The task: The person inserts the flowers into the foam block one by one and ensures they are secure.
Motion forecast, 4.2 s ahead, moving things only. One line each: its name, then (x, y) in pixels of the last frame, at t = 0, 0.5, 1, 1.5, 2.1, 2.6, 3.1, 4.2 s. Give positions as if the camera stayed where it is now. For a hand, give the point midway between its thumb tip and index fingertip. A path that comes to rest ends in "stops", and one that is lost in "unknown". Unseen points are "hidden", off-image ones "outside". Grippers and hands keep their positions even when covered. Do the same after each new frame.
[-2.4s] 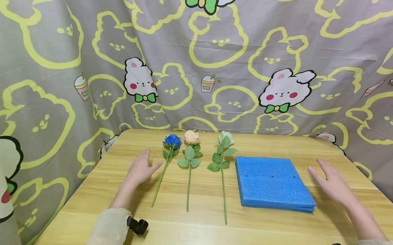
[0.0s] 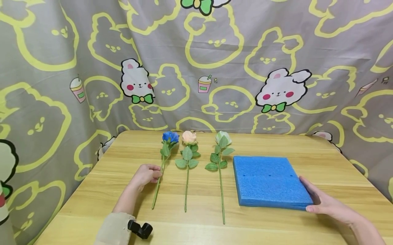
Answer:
blue artificial rose: (164, 161) (167, 157) (176, 152) (189, 150) (217, 140) (244, 136) (273, 136) (299, 140)
left hand: (160, 174) (165, 172) (175, 168) (190, 166) (216, 159) (243, 156) (272, 154) (300, 153)

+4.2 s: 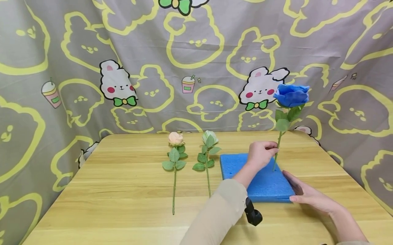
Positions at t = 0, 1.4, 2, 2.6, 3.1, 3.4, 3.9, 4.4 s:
blue artificial rose: (280, 135) (286, 141) stops
left hand: (281, 149) (282, 159) (283, 158) (271, 152) (246, 147) (224, 145) (184, 152) (168, 163)

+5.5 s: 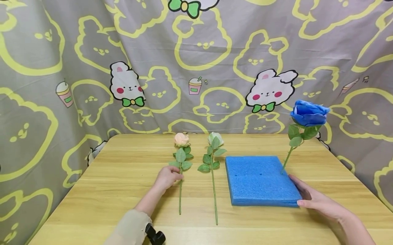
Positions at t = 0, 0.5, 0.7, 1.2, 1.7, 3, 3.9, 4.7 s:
peach artificial rose: (181, 165) (183, 164) (185, 164) (186, 164) (185, 154) (213, 138) (243, 133) (262, 132)
left hand: (182, 176) (181, 178) (182, 179) (185, 179) (185, 171) (215, 157) (243, 153) (263, 149)

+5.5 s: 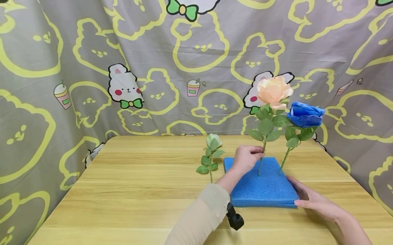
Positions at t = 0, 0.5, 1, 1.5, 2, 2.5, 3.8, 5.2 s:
peach artificial rose: (265, 138) (268, 143) stops
left hand: (266, 153) (267, 159) (267, 161) (267, 161) (266, 162) (252, 155) (211, 168) (213, 180)

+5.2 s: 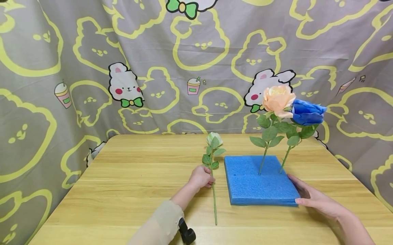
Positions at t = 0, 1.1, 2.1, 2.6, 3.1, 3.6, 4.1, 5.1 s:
pale green artificial rose: (211, 168) (213, 160) (221, 143) (228, 134) (235, 125) (236, 119) (239, 123) (240, 131)
left hand: (214, 179) (215, 174) (222, 159) (228, 154) (236, 145) (238, 139) (240, 144) (240, 151)

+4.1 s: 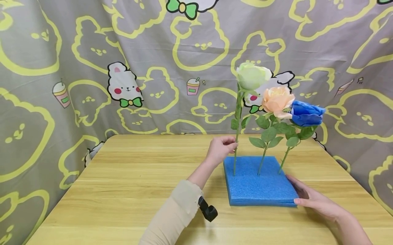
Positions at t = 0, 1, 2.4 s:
pale green artificial rose: (238, 124) (240, 132) (240, 140)
left hand: (239, 144) (240, 152) (240, 158)

